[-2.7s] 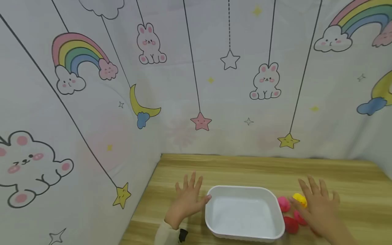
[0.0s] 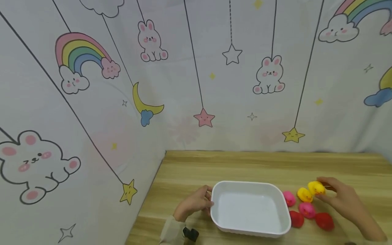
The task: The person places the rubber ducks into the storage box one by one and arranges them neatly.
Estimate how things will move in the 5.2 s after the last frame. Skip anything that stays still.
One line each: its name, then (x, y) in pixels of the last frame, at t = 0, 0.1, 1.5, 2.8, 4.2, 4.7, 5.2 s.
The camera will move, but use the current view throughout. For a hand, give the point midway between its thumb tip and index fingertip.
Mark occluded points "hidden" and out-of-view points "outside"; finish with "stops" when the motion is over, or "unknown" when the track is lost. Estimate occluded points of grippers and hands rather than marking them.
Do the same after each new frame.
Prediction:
yellow rubber duck: (316, 188) (312, 186) (269, 182) (231, 186) (227, 200) stops
right hand: (309, 187) (305, 185) (263, 180) (225, 186) (222, 199) (227, 191) (237, 183)

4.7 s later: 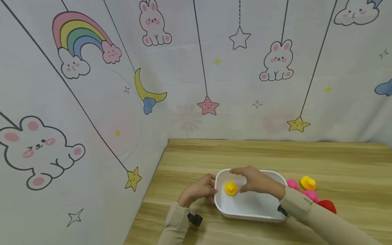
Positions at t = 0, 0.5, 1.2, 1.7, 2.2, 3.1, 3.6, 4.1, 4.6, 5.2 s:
yellow rubber duck: (308, 183) (308, 183) (308, 183) (308, 183) (308, 183) (309, 181) (308, 182) (309, 180) (307, 172) (294, 166)
right hand: (231, 180) (241, 172) (287, 156) (303, 169) (306, 180) (300, 180) (300, 182) (301, 177) (300, 170) (288, 164)

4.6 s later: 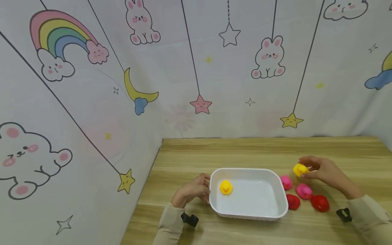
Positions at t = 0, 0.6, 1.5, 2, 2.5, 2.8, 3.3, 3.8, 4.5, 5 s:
yellow rubber duck: (300, 169) (287, 163) (260, 169) (250, 172) (243, 176) (242, 178) (241, 183) (244, 185) stops
right hand: (293, 167) (281, 162) (254, 169) (244, 172) (237, 177) (237, 178) (236, 183) (239, 186) (258, 175) (276, 172)

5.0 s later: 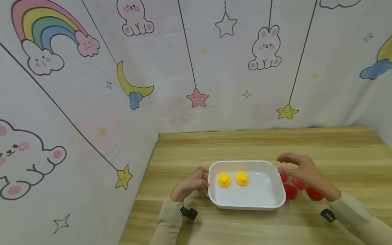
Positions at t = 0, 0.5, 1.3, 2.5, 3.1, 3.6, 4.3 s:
red rubber duck: (314, 194) (314, 194) (314, 194) (309, 181) (286, 170) (271, 169) (261, 172)
right hand: (273, 164) (293, 172) (307, 190) (304, 178) (281, 168) (265, 167) (255, 172)

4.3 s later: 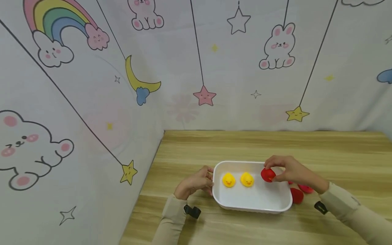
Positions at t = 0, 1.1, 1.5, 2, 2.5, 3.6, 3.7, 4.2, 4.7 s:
pink rubber duck: (306, 188) (306, 188) (306, 188) (306, 188) (306, 188) (306, 184) (306, 184) (310, 176) (302, 171)
right hand: (263, 174) (261, 181) (263, 177) (279, 168) (300, 176) (299, 183) (299, 182) (304, 172) (295, 168)

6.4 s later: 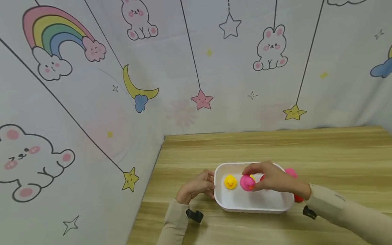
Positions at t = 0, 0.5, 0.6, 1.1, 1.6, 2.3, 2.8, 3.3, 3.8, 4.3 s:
pink rubber duck: (247, 182) (238, 188) (237, 189) (234, 194) (233, 197) (231, 198) stops
right hand: (242, 181) (232, 187) (231, 188) (229, 192) (228, 195) (227, 197) (230, 195) (239, 187) (254, 181) (273, 171)

